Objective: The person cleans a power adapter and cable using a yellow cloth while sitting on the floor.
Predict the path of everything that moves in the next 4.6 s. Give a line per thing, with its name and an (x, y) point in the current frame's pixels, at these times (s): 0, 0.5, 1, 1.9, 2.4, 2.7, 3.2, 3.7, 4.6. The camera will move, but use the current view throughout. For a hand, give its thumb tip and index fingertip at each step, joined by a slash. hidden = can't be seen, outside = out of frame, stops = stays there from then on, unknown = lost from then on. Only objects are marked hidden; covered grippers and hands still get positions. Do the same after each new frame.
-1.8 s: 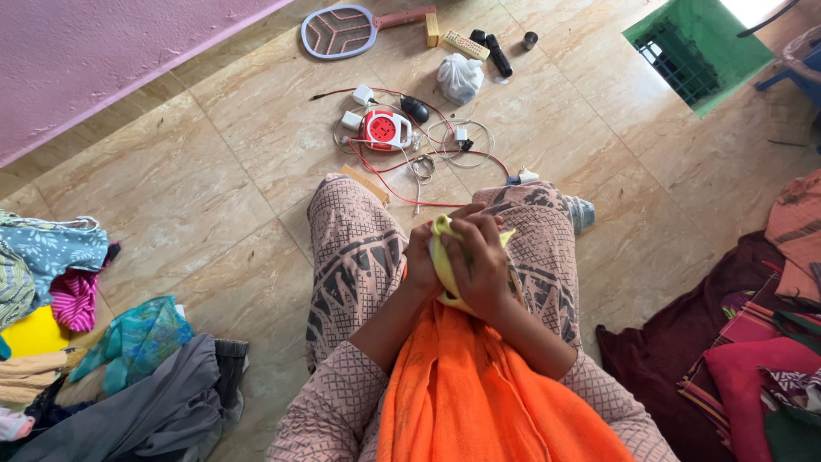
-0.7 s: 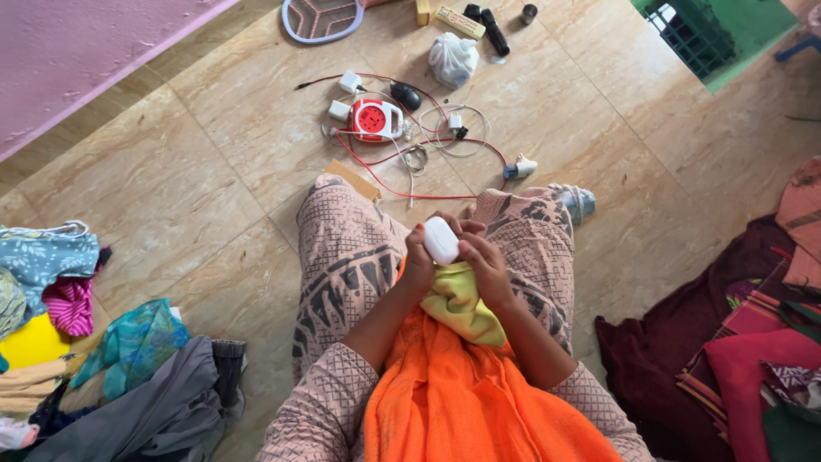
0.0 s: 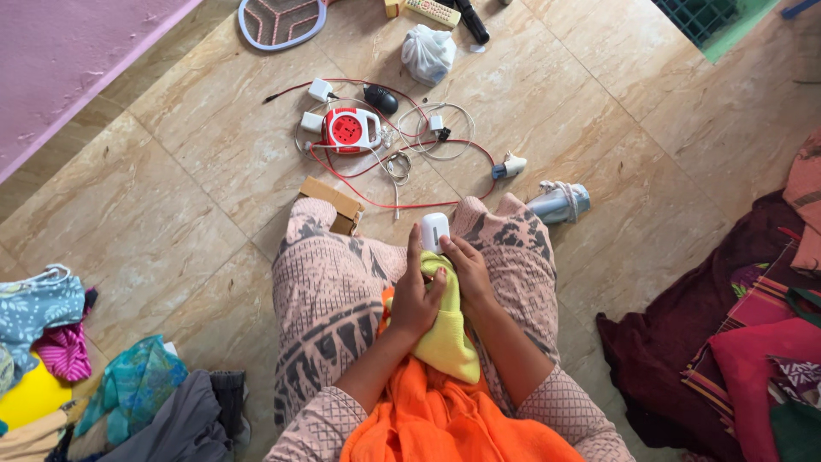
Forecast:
yellow cloth: (446, 327) (437, 275) (425, 242) (425, 245) (430, 222) (431, 219) (370, 232) (424, 237) (432, 209)
small white earbud case: (435, 232) (445, 190) (483, 220) (489, 210) stops
small black plug adapter: (443, 133) (443, 133) (443, 133) (443, 133) (443, 133) (443, 133) (443, 133) (443, 133) (436, 177)
left hand: (440, 272)/(410, 229) (435, 229)/(407, 200) (431, 213)/(421, 199) (426, 212)/(412, 206) (411, 211)/(397, 207) (407, 222)/(391, 218) (418, 235)/(414, 225) (412, 222)/(402, 208) (414, 202)/(413, 196)
right hand: (447, 239)/(436, 238) (455, 213)/(447, 219) (487, 233)/(481, 240) (442, 223)/(435, 239) (451, 220)/(451, 223) (459, 225)/(464, 216) (438, 240)/(419, 217) (450, 217)/(449, 222) (435, 188)/(444, 178)

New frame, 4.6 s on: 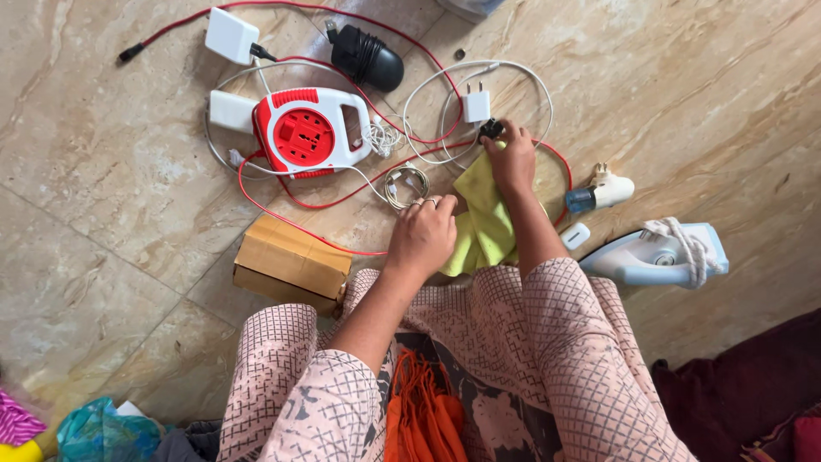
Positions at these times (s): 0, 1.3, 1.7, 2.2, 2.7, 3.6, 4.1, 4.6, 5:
yellow cloth: (480, 221) outside outside outside outside outside outside outside outside
small black plug adapter: (491, 130) outside outside outside outside outside outside outside outside
left hand: (452, 218)/(450, 203) outside outside outside outside outside outside outside outside
right hand: (484, 140)/(502, 121) outside outside outside outside outside outside outside outside

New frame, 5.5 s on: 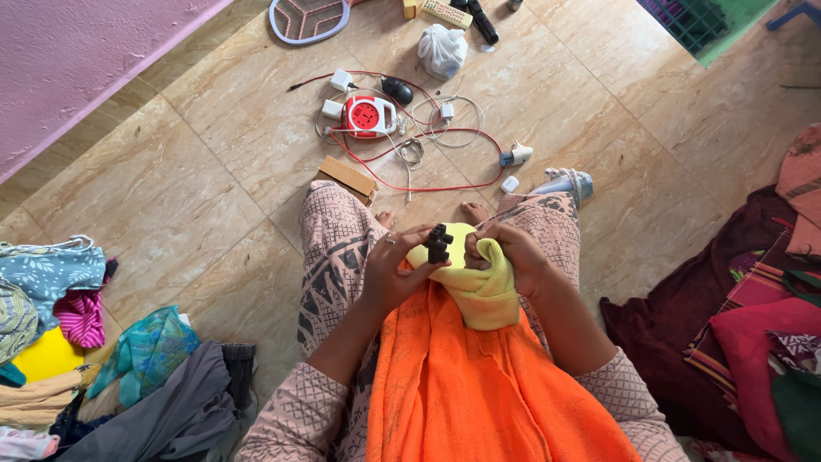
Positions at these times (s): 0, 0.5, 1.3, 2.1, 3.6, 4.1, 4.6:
yellow cloth: (477, 281) (480, 274) (460, 284) (459, 282) (450, 280) stops
small black plug adapter: (439, 244) (439, 243) (449, 243) (449, 237) (440, 228) stops
left hand: (442, 264)/(427, 236) (449, 267)/(430, 237) (458, 269)/(438, 240) (448, 250)/(439, 240) (439, 239)/(427, 234) (437, 242)/(424, 233) (437, 246)/(423, 236)
right hand: (481, 232)/(478, 247) (508, 234)/(494, 228) (465, 263)/(464, 242) (462, 256)/(466, 239) (454, 246)/(460, 235) (451, 252)/(450, 232) (450, 253)/(453, 227)

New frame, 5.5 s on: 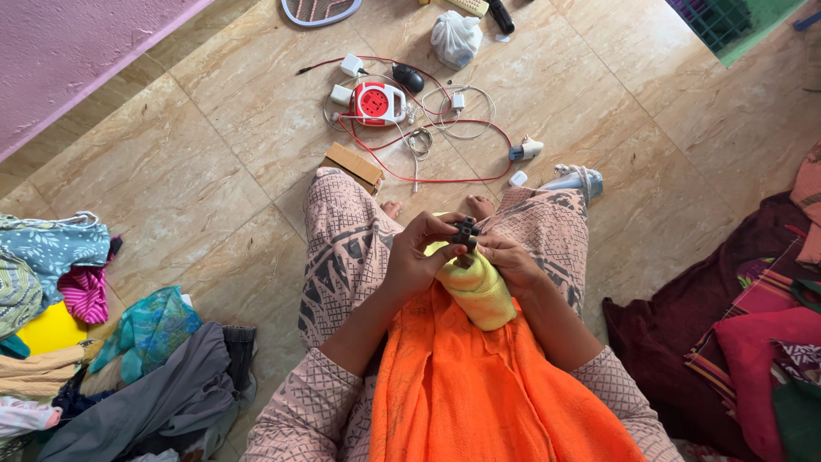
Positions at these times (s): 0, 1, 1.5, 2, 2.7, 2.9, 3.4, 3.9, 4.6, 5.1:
yellow cloth: (477, 285) (492, 265) (488, 257) (484, 267) (487, 280) (485, 268) (482, 277) (486, 277) (497, 269) (494, 273)
left hand: (460, 250)/(451, 234) (434, 228)/(447, 217) (456, 248)/(456, 229) (467, 259)/(464, 239) (466, 254)/(463, 233) (467, 256)/(464, 235) (468, 252)/(465, 231) (478, 258)/(470, 236) (454, 244)/(456, 221) (447, 247)/(464, 225)
right hand: (484, 247)/(470, 244) (515, 235)/(512, 222) (490, 259)/(491, 242) (485, 259)/(489, 242) (486, 259)/(484, 242) (487, 254)/(486, 239) (487, 250)/(484, 232) (492, 238)/(490, 227) (527, 218)/(523, 209) (509, 236)/(511, 223)

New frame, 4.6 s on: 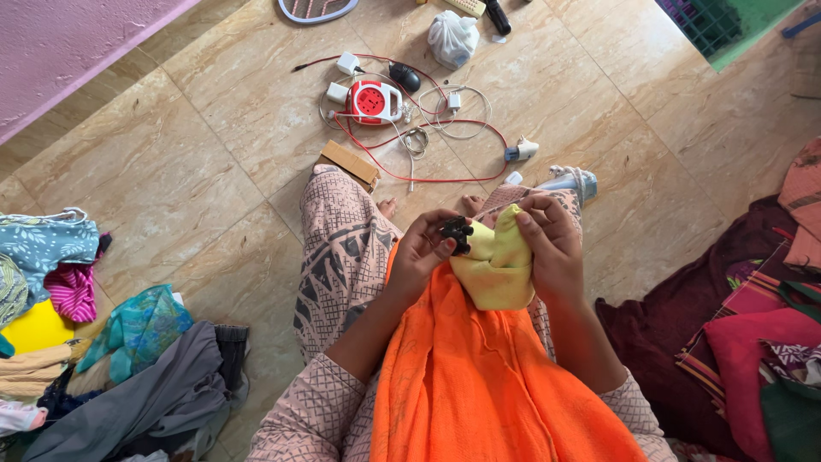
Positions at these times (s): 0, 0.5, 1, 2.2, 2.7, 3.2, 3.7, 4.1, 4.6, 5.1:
small black plug adapter: (455, 234) (462, 239) (471, 254) (469, 252) (457, 244) stops
left hand: (451, 240)/(453, 218) (446, 244)/(462, 222) (469, 273)/(472, 239) (468, 266)/(472, 238) (455, 261)/(455, 235) (445, 244)/(461, 217) (451, 255)/(458, 227) (460, 257)/(463, 227) (463, 259)/(463, 233) (460, 259)/(467, 235)
right hand: (525, 215)/(521, 206) (508, 234)/(510, 220) (499, 261)/(501, 248) (490, 252)/(485, 238) (507, 231)/(506, 220) (498, 233)/(495, 218) (489, 245)/(486, 228) (482, 248)/(489, 236) (475, 254)/(475, 243) (503, 247)/(505, 234)

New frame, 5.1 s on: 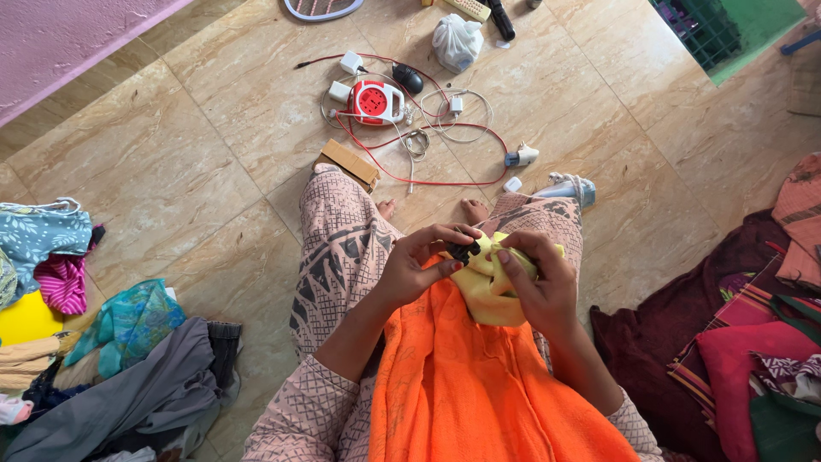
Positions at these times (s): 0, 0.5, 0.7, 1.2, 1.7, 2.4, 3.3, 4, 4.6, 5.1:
left hand: (460, 266)/(468, 242) (469, 269)/(466, 221) (468, 266)/(462, 224) (473, 270)/(467, 238) (470, 263)/(465, 235) (467, 252)/(463, 224) stops
right hand: (504, 255)/(507, 242) (490, 254)/(492, 242) (487, 262)/(488, 250) (489, 249)/(495, 238) (486, 249)/(486, 238) (498, 241)/(503, 231) (494, 262)/(499, 249) (480, 262)/(479, 244) (496, 258)/(498, 237) (489, 257)/(482, 244)

